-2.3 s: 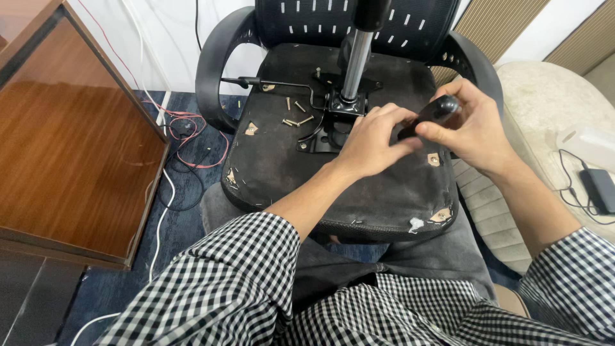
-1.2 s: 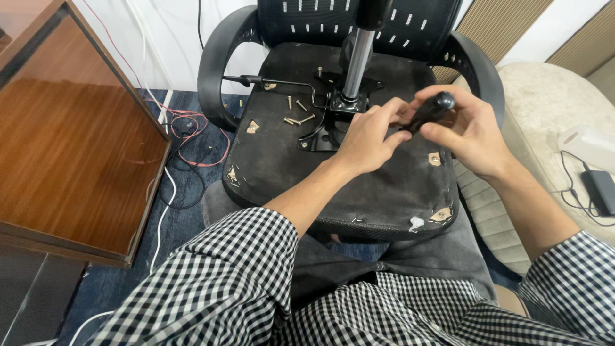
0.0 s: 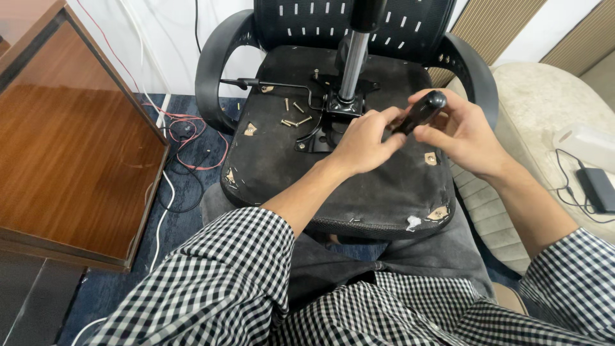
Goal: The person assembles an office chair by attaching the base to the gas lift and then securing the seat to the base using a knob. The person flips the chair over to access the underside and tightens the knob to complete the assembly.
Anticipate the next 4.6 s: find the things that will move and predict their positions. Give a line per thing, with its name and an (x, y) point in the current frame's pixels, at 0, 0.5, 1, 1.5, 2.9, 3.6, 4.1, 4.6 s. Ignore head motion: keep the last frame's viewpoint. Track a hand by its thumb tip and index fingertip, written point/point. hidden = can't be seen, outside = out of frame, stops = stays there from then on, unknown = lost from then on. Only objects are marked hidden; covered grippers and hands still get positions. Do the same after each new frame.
left hand: (403, 140)/(405, 118) (409, 146)/(409, 126) (415, 150)/(408, 129) (411, 142)/(410, 124) (414, 142)/(414, 114) (421, 145)/(412, 115) stops
right hand: (417, 132)/(413, 102) (420, 132)/(424, 108) (416, 135)/(421, 109) (415, 131)/(417, 106) (419, 132)/(429, 106) (420, 132)/(427, 102) (419, 134)/(424, 107) (418, 132)/(428, 103)

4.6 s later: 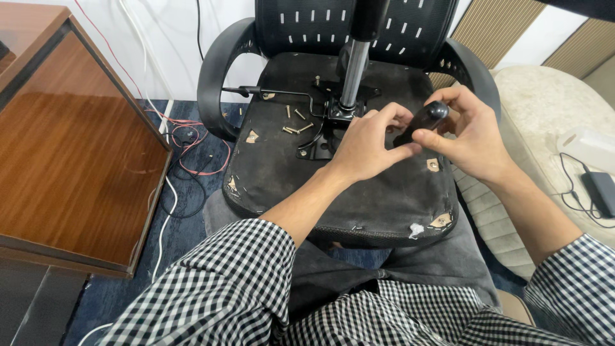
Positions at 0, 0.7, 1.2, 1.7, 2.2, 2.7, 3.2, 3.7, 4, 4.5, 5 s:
black-handled screwdriver: (423, 121) (423, 119) (419, 115) stops
left hand: (420, 150)/(409, 124) (416, 142)/(410, 121) (406, 137)/(408, 114) (412, 140)/(405, 108) (403, 135)/(409, 109) (410, 134)/(409, 105) (408, 134)/(405, 110) (398, 126)/(401, 92) (403, 131)/(402, 99) (405, 132)/(409, 111) (408, 133)/(409, 109)
right hand: (418, 133)/(427, 104) (421, 134)/(418, 106) (422, 131)/(420, 99) (419, 130)/(418, 98) (419, 128)/(417, 97) (421, 127)/(421, 96) (420, 123)/(417, 97) (426, 114)/(422, 88) (421, 119)/(440, 84) (419, 122)/(419, 92) (425, 120)/(420, 90)

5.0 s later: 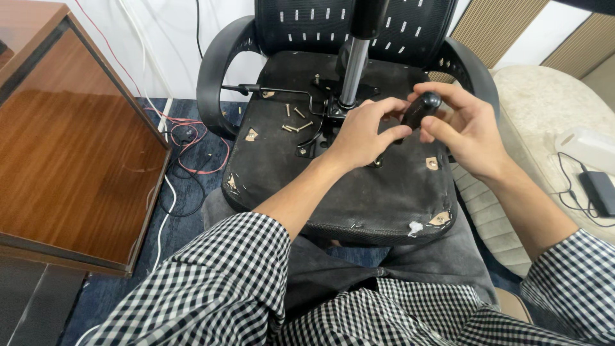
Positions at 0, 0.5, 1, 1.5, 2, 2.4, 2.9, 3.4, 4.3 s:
black-handled screwdriver: (417, 112) (417, 118) (421, 125) (420, 121) (420, 118) (421, 113) stops
left hand: (408, 134)/(409, 110) (419, 144)/(410, 121) (416, 148)/(413, 121) (423, 149)/(416, 113) (416, 147)/(412, 114) (414, 132)/(415, 106) stops
right hand: (425, 121)/(421, 90) (421, 123)/(422, 97) (409, 136)/(427, 112) (419, 126)/(423, 101) (417, 125)/(426, 98) (423, 124)/(423, 95) (424, 121)/(423, 90) (424, 116)/(423, 90) (419, 122)/(414, 96)

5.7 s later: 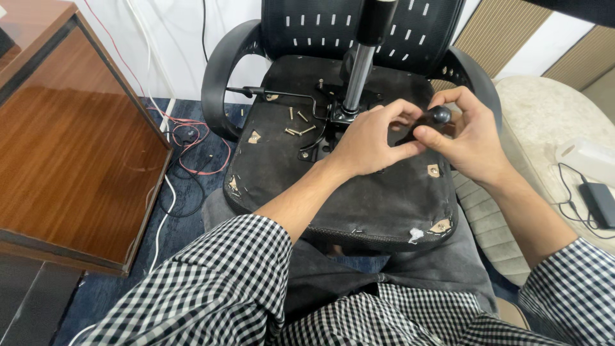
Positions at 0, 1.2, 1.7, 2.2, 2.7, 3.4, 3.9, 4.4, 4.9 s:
black-handled screwdriver: (427, 122) (422, 118) (423, 128) (427, 129) (403, 130) (359, 124) (350, 120) (347, 112) (343, 88)
black office chair: (339, 138) (339, 138) (339, 138) (343, 147) (325, 146) stops
left hand: (424, 149)/(419, 119) (414, 140)/(416, 112) (417, 158)/(411, 118) (353, 250)/(397, 207) (306, 245)/(357, 214) (352, 145)/(348, 114) (347, 139)/(347, 112) (342, 133)/(340, 108) (341, 104)/(336, 82)
right hand: (420, 130)/(431, 107) (422, 127)/(426, 102) (412, 137)/(429, 116) (426, 124)/(444, 109) (405, 126)/(411, 107) (371, 114)/(356, 92) (352, 128)/(345, 107) (354, 122)/(346, 100) (351, 100)/(344, 77)

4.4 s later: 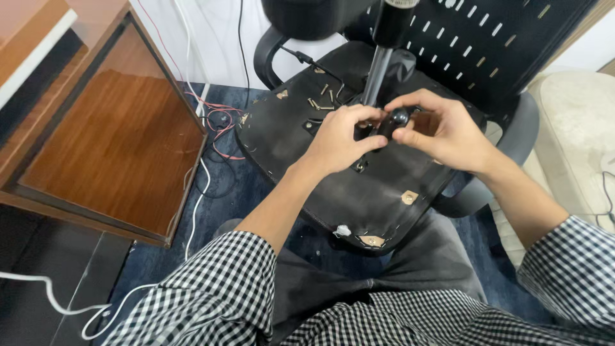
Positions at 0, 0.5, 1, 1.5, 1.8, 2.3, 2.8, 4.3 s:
black-handled screwdriver: (392, 123) (390, 99) (387, 116) (387, 123) (383, 118) (382, 102) (383, 107) (376, 114)
left hand: (385, 144)/(384, 118) (387, 115)/(384, 92) (388, 131)/(382, 106) (384, 138)/(376, 117) (373, 137)/(373, 113) (381, 124)/(372, 101) (382, 124)/(372, 99) (382, 131)/(369, 107)
right hand: (398, 135)/(392, 110) (397, 113)/(392, 88) (388, 129)/(396, 106) (385, 136)/(395, 113) (393, 129)/(390, 106) (392, 108)/(386, 88) (384, 118)/(385, 99) (379, 123)/(382, 103)

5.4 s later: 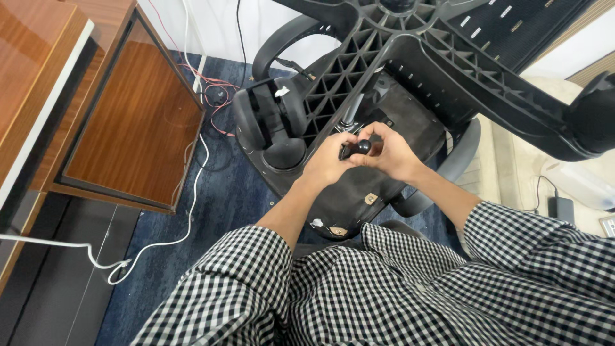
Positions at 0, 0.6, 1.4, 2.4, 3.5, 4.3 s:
black-handled screwdriver: (357, 148) (358, 143) (358, 150) (356, 149) (361, 129) (360, 135)
left hand: (357, 161)/(355, 141) (357, 154)/(354, 137) (352, 159)/(356, 144) (357, 158)/(357, 137) (360, 156)/(357, 129) (358, 149)/(354, 134)
right hand: (353, 159)/(360, 141) (359, 154)/(355, 137) (361, 160)/(358, 143) (357, 157)/(360, 144) (362, 139)/(365, 126) (362, 143)/(356, 128)

